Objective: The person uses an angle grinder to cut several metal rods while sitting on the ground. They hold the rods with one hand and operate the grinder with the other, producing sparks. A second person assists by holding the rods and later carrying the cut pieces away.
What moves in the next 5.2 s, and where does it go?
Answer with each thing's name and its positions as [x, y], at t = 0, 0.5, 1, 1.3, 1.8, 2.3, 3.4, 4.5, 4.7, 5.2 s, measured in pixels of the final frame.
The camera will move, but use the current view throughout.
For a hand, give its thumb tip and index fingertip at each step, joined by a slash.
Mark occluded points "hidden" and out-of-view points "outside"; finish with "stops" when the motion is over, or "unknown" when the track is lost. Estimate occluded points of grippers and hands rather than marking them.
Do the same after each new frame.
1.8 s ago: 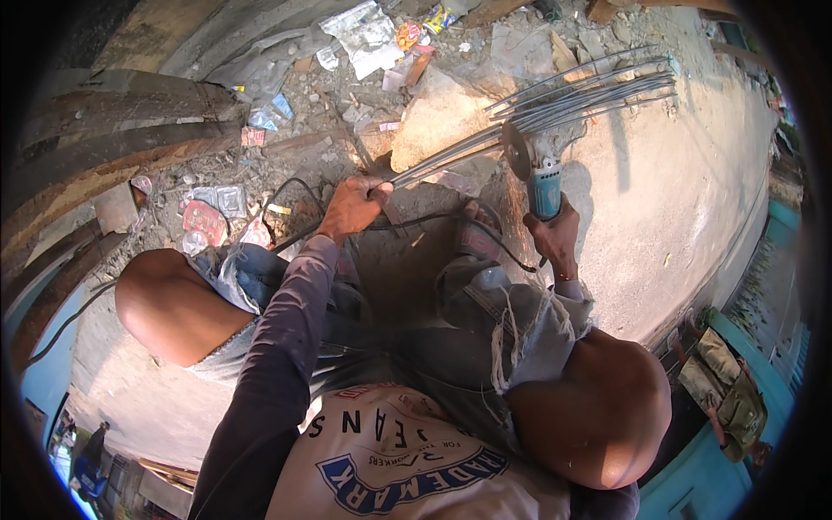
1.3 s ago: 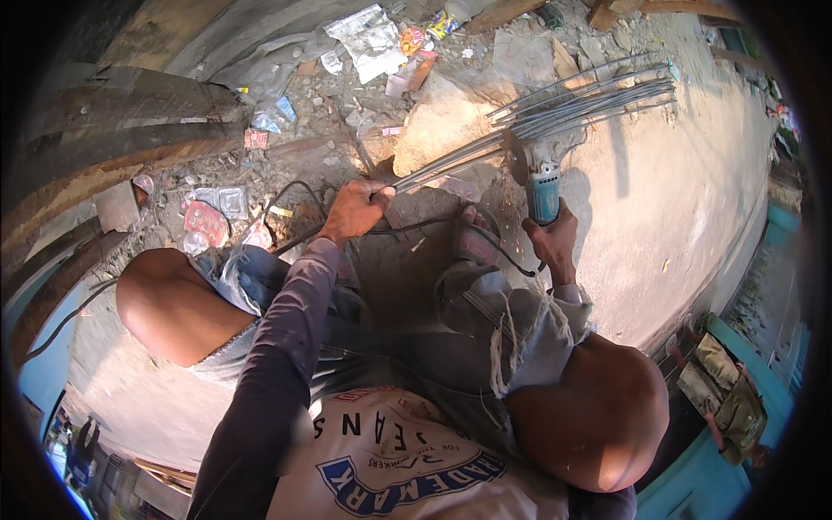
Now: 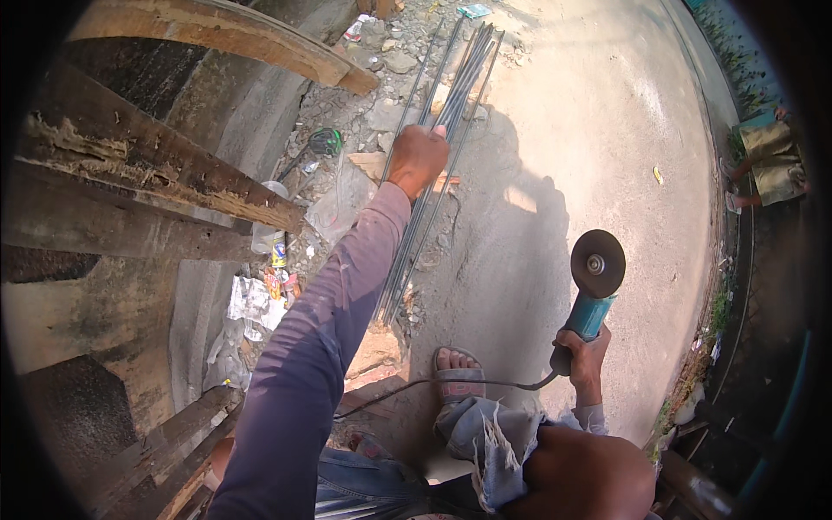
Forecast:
teal angle grinder: [589, 307] [619, 316] [621, 320] [621, 322] [625, 333] [623, 319] [536, 320] [536, 336] [527, 371] [450, 407]
bundle of thin metal rods: [435, 169] [406, 211] [411, 197] [434, 172] [435, 181] [409, 212] [388, 244] stops
left hand: [443, 133]/[435, 147] [464, 87]/[462, 99] [463, 84]/[464, 91] [472, 80]/[460, 80] [480, 74]/[471, 68] [460, 78]/[453, 73] [321, 349]/[326, 342] [263, 423]/[264, 403] [271, 429]/[272, 412] [257, 441]/[258, 426]
right hand: [562, 335]/[569, 327] [593, 340]/[591, 339] [596, 339]/[596, 336] [598, 340]/[597, 340] [602, 351]/[601, 353] [597, 346]/[595, 344] [510, 357]/[518, 346] [477, 405]/[495, 378] [483, 440]/[504, 410] [456, 474]/[477, 434]

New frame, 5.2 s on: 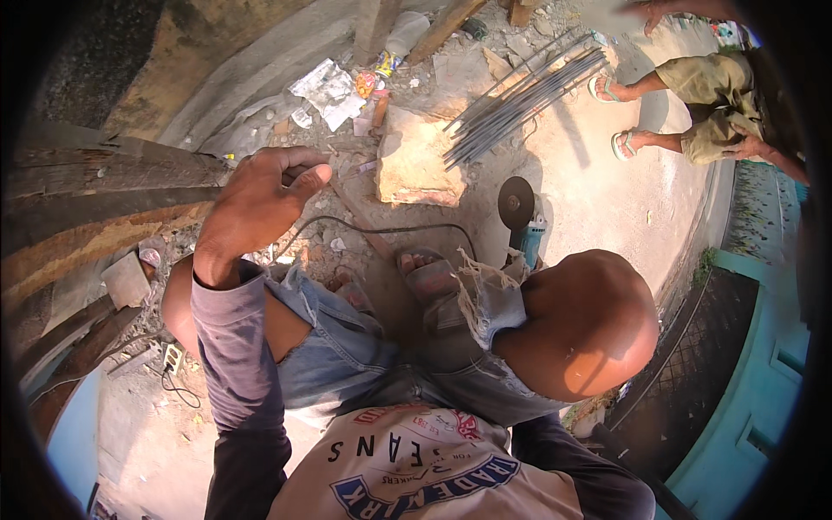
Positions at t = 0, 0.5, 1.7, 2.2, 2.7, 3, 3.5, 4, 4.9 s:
teal angle grinder: [526, 231] [536, 216] [405, 167] [432, 159] [459, 167] [440, 152] [428, 151] stops
left hand: [327, 173]/[317, 169] [183, 229]/[197, 230] [415, 161]/[421, 176] [457, 158]/[454, 171] [462, 184]/[456, 185] [304, 219]/[298, 208] [278, 236]/[268, 227] outside/[517, 519] [704, 459]/[688, 436]
right hand: [511, 302]/[523, 278] [547, 281]/[547, 253] [424, 193]/[408, 208] [459, 191]/[437, 204] [463, 206]/[469, 186] [467, 186]/[469, 159] [453, 181]/[456, 143] [519, 125]/[528, 99] [534, 148]/[534, 108]

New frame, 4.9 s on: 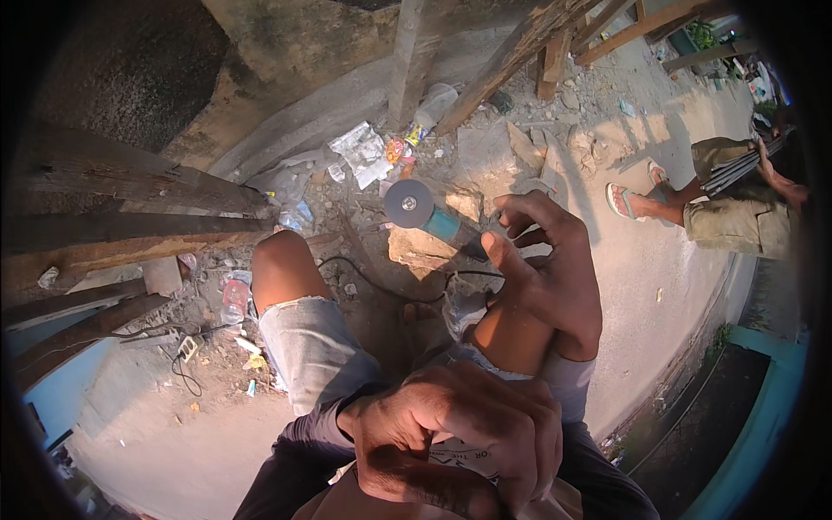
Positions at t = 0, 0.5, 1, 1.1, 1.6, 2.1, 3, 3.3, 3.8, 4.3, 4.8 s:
teal angle grinder: [439, 222] [439, 222] [439, 222] [439, 222] [439, 222] [439, 222] [437, 226] [432, 234] [374, 251] [372, 250] [350, 237]
left hand: [483, 510]/[509, 497] outside [375, 348]/[435, 305] [356, 268]/[373, 245] [360, 255]/[362, 249] [364, 268]/[363, 259] [367, 308]/[364, 298] [433, 285]/[428, 276] [393, 263]/[401, 252] [388, 255]/[388, 250] [361, 244]/[366, 238]
right hand: [491, 248]/[500, 213] [534, 269]/[549, 237] [676, 281]/[661, 241] [689, 293]/[671, 249] [610, 284]/[602, 258] [618, 290]/[604, 265] [456, 261]/[467, 227] [448, 274]/[459, 250] [398, 312]/[397, 295] [397, 303]/[411, 269] [387, 291]/[396, 264]

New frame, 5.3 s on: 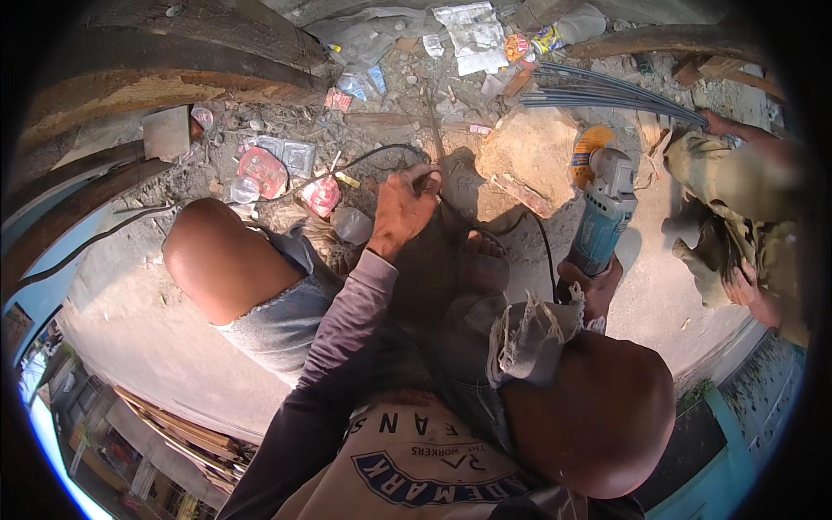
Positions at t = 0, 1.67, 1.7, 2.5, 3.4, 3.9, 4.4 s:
teal angle grinder: [603, 214] [516, 169] [511, 170] [491, 158] [507, 142] [514, 149] [511, 150]
narrow wooden stick: [439, 156] [384, 147] stops
left hand: [445, 179]/[442, 172] [516, 185]/[515, 175] [508, 181]/[508, 173] [475, 161]/[481, 171] [500, 152]/[495, 163] [510, 154]/[507, 167] [504, 155]/[499, 169]
right hand: [563, 264]/[578, 247] [497, 235]/[522, 208] [494, 234]/[519, 205] [480, 224]/[501, 193] [481, 216]/[521, 191] [490, 222]/[531, 193] [491, 224]/[529, 191]

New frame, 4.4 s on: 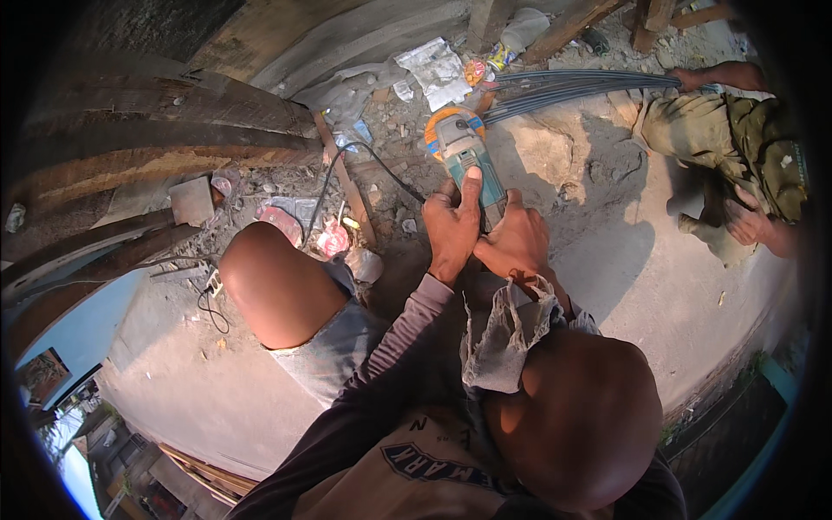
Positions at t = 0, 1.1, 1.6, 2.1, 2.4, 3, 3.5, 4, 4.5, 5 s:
teal angle grinder: [468, 161] [560, 153] [551, 131] [561, 126] [558, 130] [549, 131] stops
left hand: [474, 169]/[478, 185] [561, 188]/[552, 180] [569, 157]/[570, 162] [417, 155]/[416, 151] [330, 133]/[327, 116] [340, 162]/[331, 146] [345, 156]/[339, 141] [350, 150]/[344, 142] stops
right hand: [482, 237]/[513, 198] [543, 193]/[551, 184] [552, 179]/[553, 169] [556, 168]/[564, 161] [552, 172]/[559, 161] [544, 173]/[555, 162] [542, 176]/[552, 165] stops

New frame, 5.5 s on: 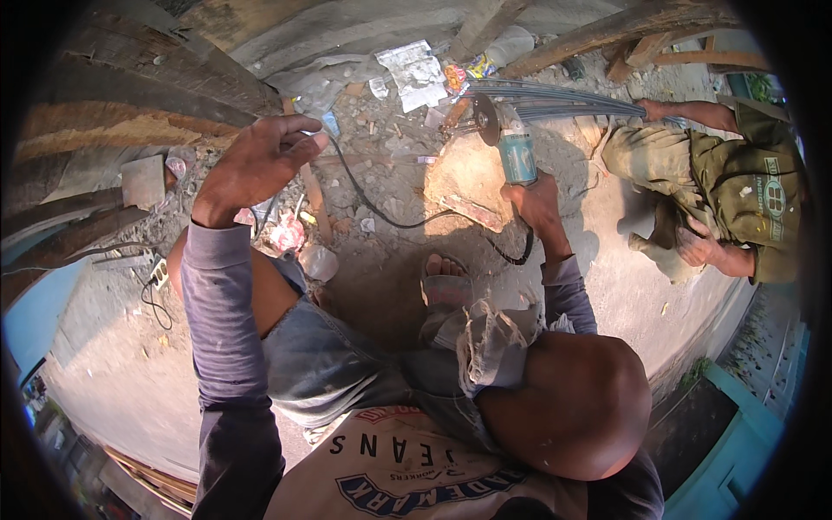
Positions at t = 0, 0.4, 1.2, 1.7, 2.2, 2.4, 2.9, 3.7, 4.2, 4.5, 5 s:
teal angle grinder: [515, 151] [516, 154] [520, 169] stops
right hand: [507, 188]/[515, 183] [507, 190]/[515, 187] [508, 203]/[517, 198] stops

